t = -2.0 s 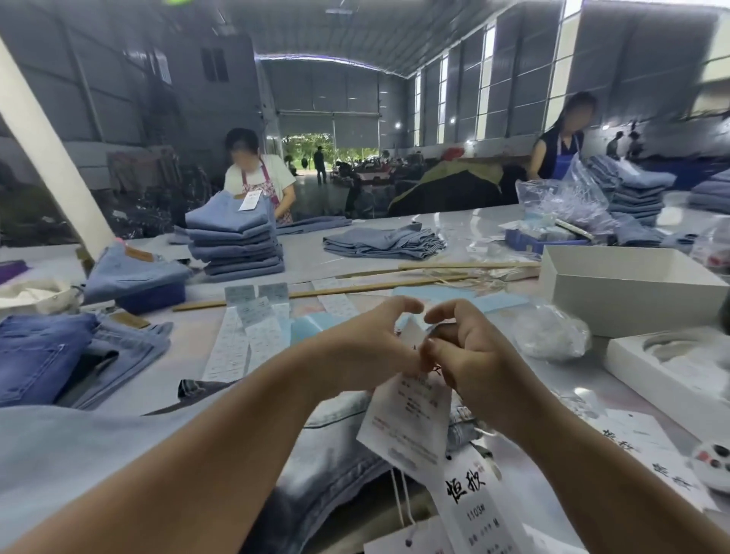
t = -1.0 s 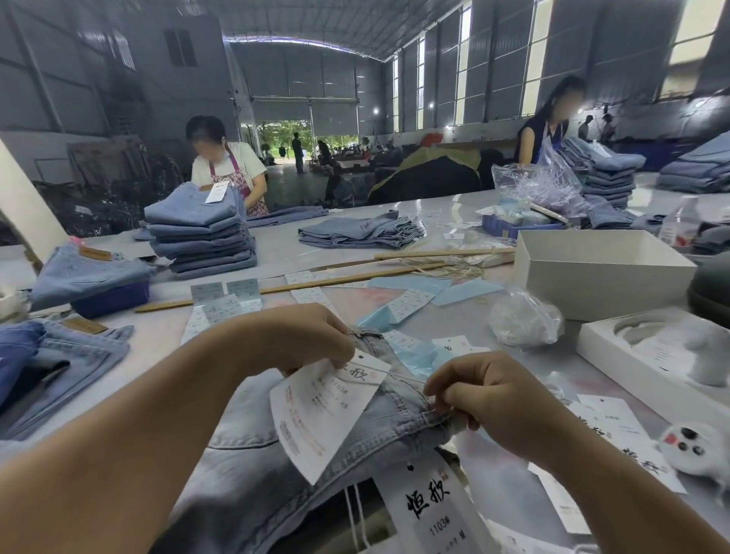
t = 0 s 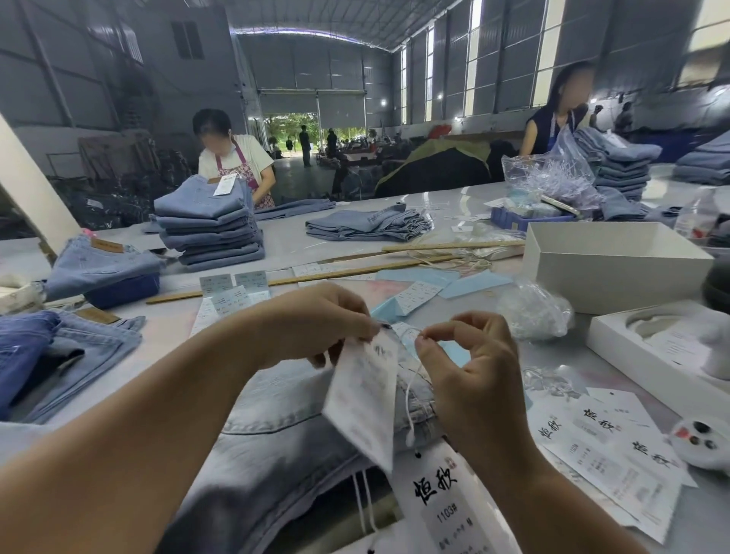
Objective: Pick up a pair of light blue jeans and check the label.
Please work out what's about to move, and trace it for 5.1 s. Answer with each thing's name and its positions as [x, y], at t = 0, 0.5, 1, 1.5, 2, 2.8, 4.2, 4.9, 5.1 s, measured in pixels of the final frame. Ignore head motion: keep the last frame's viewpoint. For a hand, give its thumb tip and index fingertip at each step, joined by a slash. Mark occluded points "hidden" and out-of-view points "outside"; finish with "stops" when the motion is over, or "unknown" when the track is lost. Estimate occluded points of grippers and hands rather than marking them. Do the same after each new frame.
white paper hang tag: [365, 394] [453, 429] [437, 434] [415, 440] [404, 446] [407, 445] [403, 444] [419, 445] [417, 446]
white tag string: [409, 394] [461, 365] hidden hidden hidden [461, 378] [461, 378] hidden hidden
left hand: [377, 329]/[363, 347] [459, 369]/[462, 372] [449, 361]/[450, 373] [434, 401]/[454, 340] [431, 392]/[450, 386] [429, 389]/[451, 383] [429, 392]/[455, 382] [432, 368]/[449, 378] [450, 371]/[449, 372]
right hand: [419, 338]/[417, 343] [467, 357]/[450, 359] [448, 358]/[449, 387] [472, 378]/[472, 401] [448, 377]/[448, 399] [464, 392]/[472, 419] [463, 379]/[472, 410] [453, 369]/[447, 397] [448, 365]/[444, 394]

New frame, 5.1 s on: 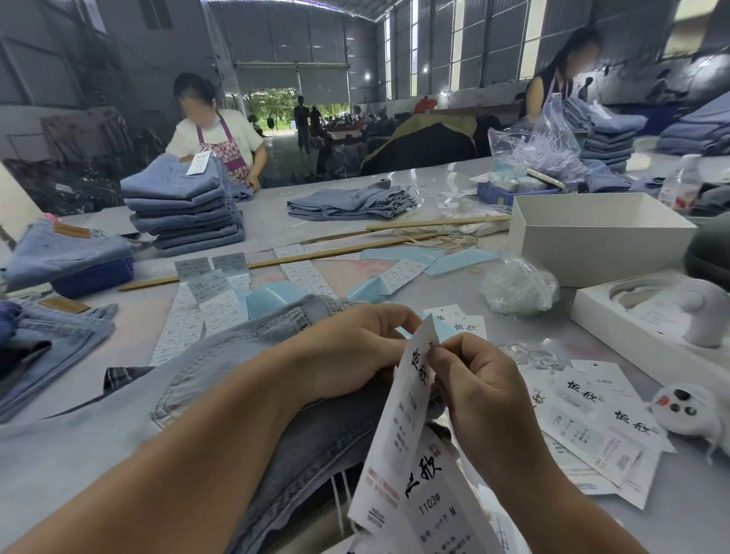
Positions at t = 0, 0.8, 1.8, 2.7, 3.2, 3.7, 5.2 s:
white paper hang tag: [396, 428] [427, 448] [484, 494] [472, 490] [471, 479] [474, 483] [467, 436]
white tag string: hidden hidden [442, 388] [443, 400] hidden hidden [431, 346]
light blue jeans: [182, 394] [182, 394] [194, 413] [197, 418] [193, 410] [188, 419] [176, 423]
left hand: [430, 350]/[430, 351] [397, 335]/[399, 353] [449, 406]/[428, 389] [438, 383]/[426, 384] [426, 360]/[438, 368] [435, 353]/[456, 349] [400, 320]/[409, 325]
right hand: [428, 344]/[424, 374] [434, 353]/[426, 366] [440, 392]/[441, 416] [438, 404]/[452, 433] [440, 372]/[448, 406] [436, 370]/[421, 374] [480, 352]/[458, 349]

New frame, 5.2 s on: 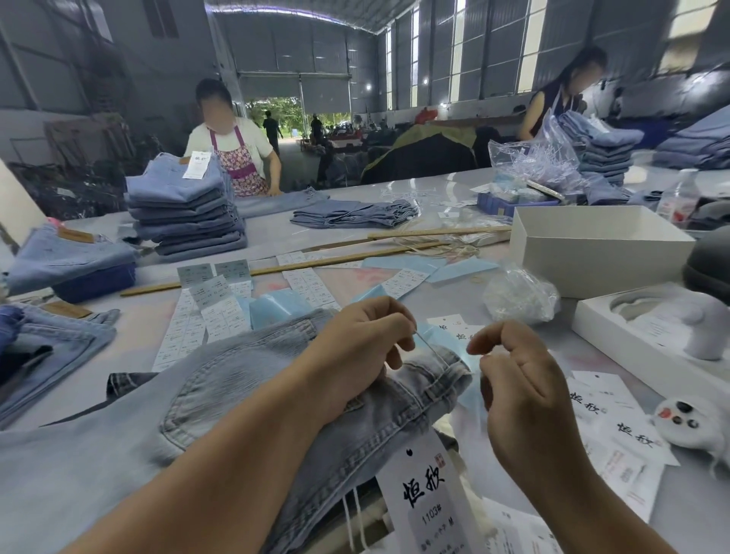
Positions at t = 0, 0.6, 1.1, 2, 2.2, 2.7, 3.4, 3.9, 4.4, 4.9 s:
white paper hang tag: [474, 448] [474, 448] [485, 455] [477, 460] [476, 460] [477, 464] [464, 453] [464, 456] [464, 453] [468, 451]
white tag string: [439, 356] [435, 361] [453, 392] [443, 387] [437, 383] [432, 375] [446, 355] [443, 372] [452, 379] [444, 367]
left hand: [408, 330]/[418, 335] [425, 340]/[431, 347] [428, 343]/[436, 354] [442, 350]/[445, 360] [440, 352]/[443, 360] [442, 352]/[441, 360] [445, 350]/[447, 360] [442, 346]/[443, 353] [446, 350]/[446, 358] [438, 342]/[441, 353]
right hand: [488, 363]/[466, 360] [447, 364]/[457, 365] [459, 384]/[447, 377] [445, 406]/[440, 373] [436, 411]/[432, 372] [444, 370]/[438, 365] [455, 353]/[451, 359] [438, 363]/[429, 374] [440, 358]/[438, 377] [447, 351]/[437, 346]

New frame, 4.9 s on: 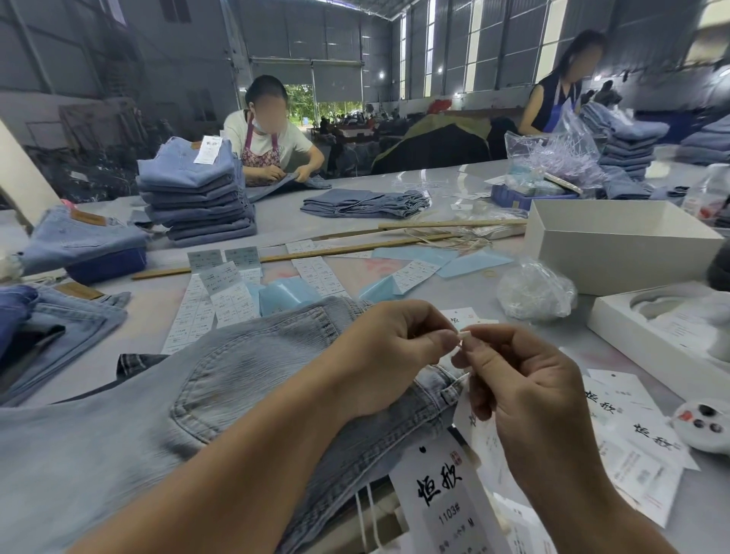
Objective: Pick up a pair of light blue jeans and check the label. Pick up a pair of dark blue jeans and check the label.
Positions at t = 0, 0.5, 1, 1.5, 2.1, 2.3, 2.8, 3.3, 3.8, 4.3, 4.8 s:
left hand: [456, 334]/[459, 346] [459, 337]/[460, 347] [463, 344]/[458, 354] [464, 348]/[462, 354] [473, 355]/[463, 359] [474, 358]/[459, 357] [462, 340]/[453, 340] [224, 380]/[238, 358] outside outside outside
right hand: [466, 343]/[456, 338] [468, 344]/[461, 353] [467, 348]/[457, 360] [467, 347]/[456, 366] [470, 355]/[464, 374] [475, 359]/[470, 373] [452, 344]/[448, 329] [150, 400]/[131, 371] outside outside outside

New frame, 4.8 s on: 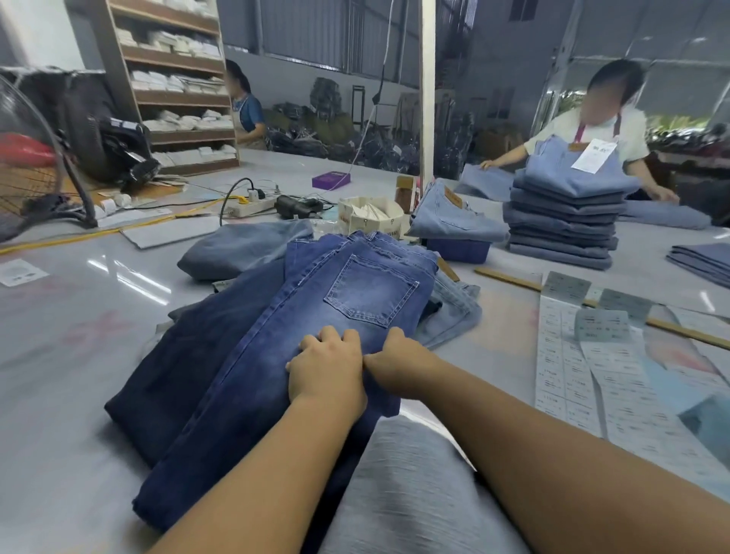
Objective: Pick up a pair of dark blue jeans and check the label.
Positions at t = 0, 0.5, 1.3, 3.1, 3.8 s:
dark blue jeans: [285, 348] [306, 345] [381, 303] outside outside
left hand: [354, 380]/[343, 345] [356, 370]/[344, 348] [301, 313]/[289, 320] unknown
right hand: [359, 359]/[388, 345] [387, 345]/[401, 335] [345, 333]/[339, 338] unknown

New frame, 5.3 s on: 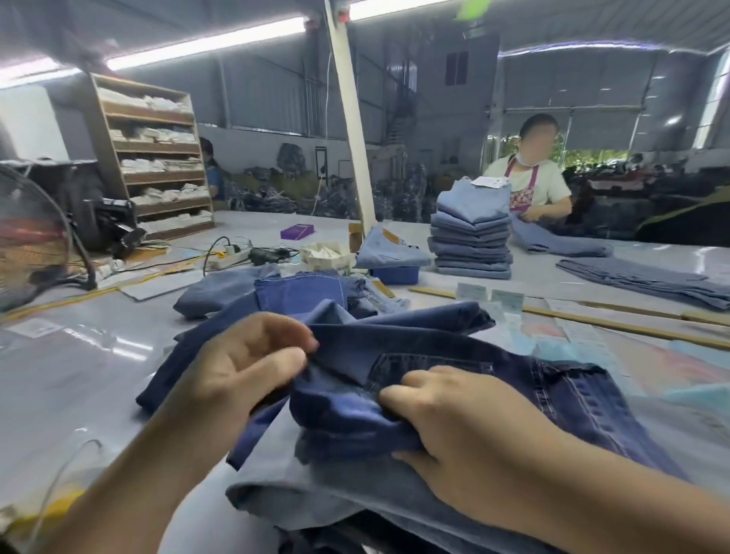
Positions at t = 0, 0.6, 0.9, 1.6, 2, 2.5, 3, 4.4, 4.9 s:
dark blue jeans: [382, 383] [390, 416] [395, 413] [391, 412] [396, 413] [370, 399] [388, 413] [395, 364] [457, 393]
left hand: [316, 374]/[318, 340] [328, 354]/[324, 382] [319, 330]/[302, 362] [283, 335]/[276, 350] [370, 380]/[364, 367] [325, 361]/[309, 362] [378, 363]/[368, 316] [384, 287]/[371, 286] [458, 339]/[453, 286]
right hand: [385, 444]/[385, 422] [396, 307]/[458, 346] [362, 314]/[377, 301] [433, 427]/[420, 393] [408, 328]/[385, 325] [358, 364]/[403, 332] [399, 385]/[434, 370] [477, 414]/[488, 348] [520, 367]/[507, 317]

